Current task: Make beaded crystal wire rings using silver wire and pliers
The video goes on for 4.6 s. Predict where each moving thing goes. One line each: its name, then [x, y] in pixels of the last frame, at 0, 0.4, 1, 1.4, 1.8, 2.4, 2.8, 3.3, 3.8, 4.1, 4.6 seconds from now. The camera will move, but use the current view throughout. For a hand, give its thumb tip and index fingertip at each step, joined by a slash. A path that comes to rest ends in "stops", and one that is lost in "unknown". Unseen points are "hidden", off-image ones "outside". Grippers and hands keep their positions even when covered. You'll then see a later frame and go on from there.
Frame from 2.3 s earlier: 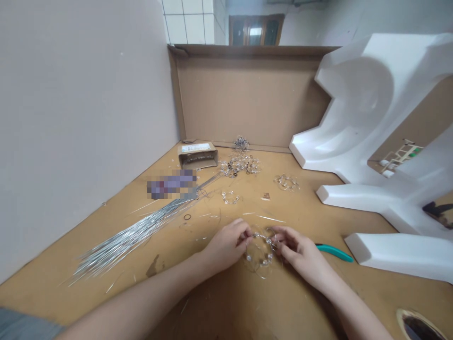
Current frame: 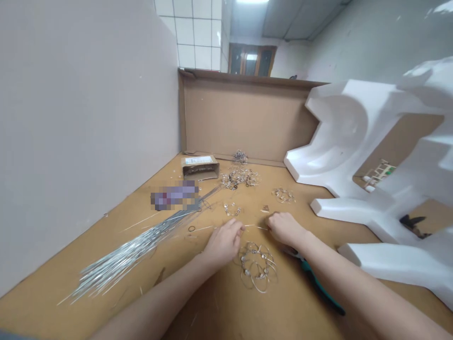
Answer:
short silver wire piece: hidden hidden hidden [258, 216] [262, 210] [253, 222] [267, 241] [264, 236] [266, 241] stops
left hand: [236, 234]/[244, 233] [235, 233]/[242, 233] [235, 234]/[243, 234] [252, 225]/[255, 223] [250, 214]/[253, 215] [260, 219]/[257, 222] [263, 231]/[262, 233] [257, 234]/[260, 226] [264, 242]/[264, 248] [270, 239]/[265, 242] [268, 240]/[264, 243]

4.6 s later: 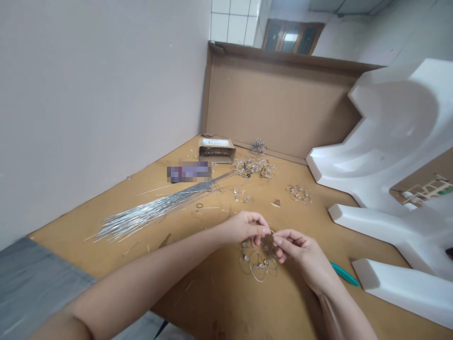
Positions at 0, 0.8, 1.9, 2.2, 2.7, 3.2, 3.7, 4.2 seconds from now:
teal-handled needle-nose pliers: [338, 271] [338, 271] [311, 268] [313, 267] [340, 272] [335, 266] [329, 261] [325, 263]
short silver wire piece: [272, 235] [272, 229] [265, 250] [265, 251] [264, 261] [262, 258] [265, 262] [266, 263]
left hand: [275, 232]/[269, 235] [274, 232]/[268, 233] [272, 231]/[270, 234] [274, 238]/[270, 239] [267, 250]/[266, 252] [267, 245]/[264, 249] [270, 254]/[267, 258] [269, 258]/[267, 263]
right hand: [275, 238]/[272, 240] [279, 231]/[277, 236] [316, 279]/[317, 256] [330, 291]/[316, 262] [347, 274]/[339, 257] unknown

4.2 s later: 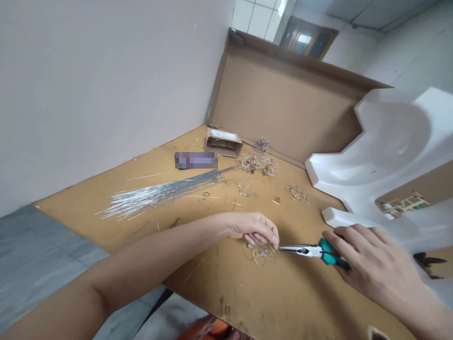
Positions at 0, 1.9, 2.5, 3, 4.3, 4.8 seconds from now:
teal-handled needle-nose pliers: [323, 252] [341, 258] [328, 261] [319, 255] [320, 267] [310, 257]
short silver wire piece: [275, 248] [273, 243] [273, 241] [276, 236] [283, 240] [274, 234]
left hand: [278, 245]/[275, 248] [279, 231]/[273, 235] [281, 231]/[273, 236] [280, 234]/[271, 239] [281, 239]/[270, 243] [275, 229]/[265, 234]
right hand: [333, 247]/[324, 237] [361, 266]/[347, 256] [342, 259]/[332, 248] [345, 256]/[322, 242] [342, 276]/[332, 281] [321, 268]/[312, 253]

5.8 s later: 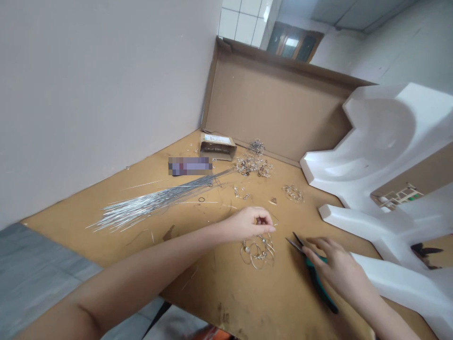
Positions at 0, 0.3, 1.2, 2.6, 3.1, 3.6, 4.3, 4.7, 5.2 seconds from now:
beaded silver wire ring with loops: [257, 251] [257, 251] [271, 236] [264, 251] [270, 252] [264, 246] [268, 240] [275, 239] [276, 244]
teal-handled needle-nose pliers: [311, 260] [328, 252] stops
short silver wire piece: [273, 228] [275, 230] [277, 218] stops
left hand: [276, 231]/[271, 231] [272, 236]/[269, 235] [273, 225]/[266, 230] [268, 229]/[263, 233] [274, 236]/[279, 230] [265, 225]/[265, 227] [263, 223]/[266, 219] [262, 223]/[268, 220] [265, 225]/[270, 226]
right hand: [306, 247]/[305, 243] [283, 232]/[276, 232] [296, 224]/[294, 222] [278, 236]/[274, 239] [277, 236]/[274, 238] [276, 238]/[282, 254] [277, 234]/[278, 238] [284, 230]/[281, 229] [278, 232]/[276, 236]

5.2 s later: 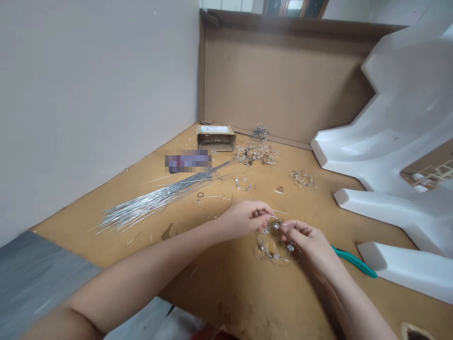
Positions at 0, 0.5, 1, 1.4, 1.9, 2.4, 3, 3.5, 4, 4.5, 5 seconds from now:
beaded silver wire ring with loops: [277, 243] [278, 251] [283, 259] [277, 250] [277, 254] [276, 257] [277, 260] [283, 261] [283, 254] stops
left hand: [267, 219]/[273, 220] [272, 227]/[277, 232] [271, 238]/[269, 242] [272, 232]/[269, 237] [272, 240]/[273, 239] [272, 242]/[273, 241] [273, 242]/[277, 239] [274, 241]/[273, 241] [272, 231]/[274, 233] [272, 234]/[269, 238] [271, 231]/[269, 234]
right hand: [282, 226]/[281, 229] [278, 234]/[285, 237] [278, 239]/[282, 240] [281, 238]/[280, 232] [284, 243]/[279, 229] [286, 245]/[277, 229] [280, 240]/[274, 225] [283, 239]/[276, 231] [285, 237]/[278, 228] [285, 233]/[282, 228] [287, 234]/[284, 231]

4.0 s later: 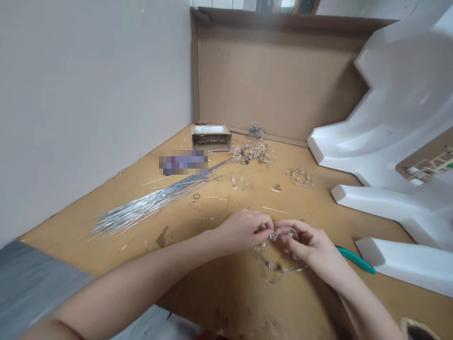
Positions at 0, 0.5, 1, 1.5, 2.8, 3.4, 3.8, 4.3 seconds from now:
left hand: [268, 231]/[271, 233] [269, 234]/[266, 238] [268, 231]/[266, 234] [273, 234]/[272, 236] [271, 238]/[270, 237] [273, 239]/[276, 237] [274, 239]/[274, 237] [280, 238]/[277, 240]

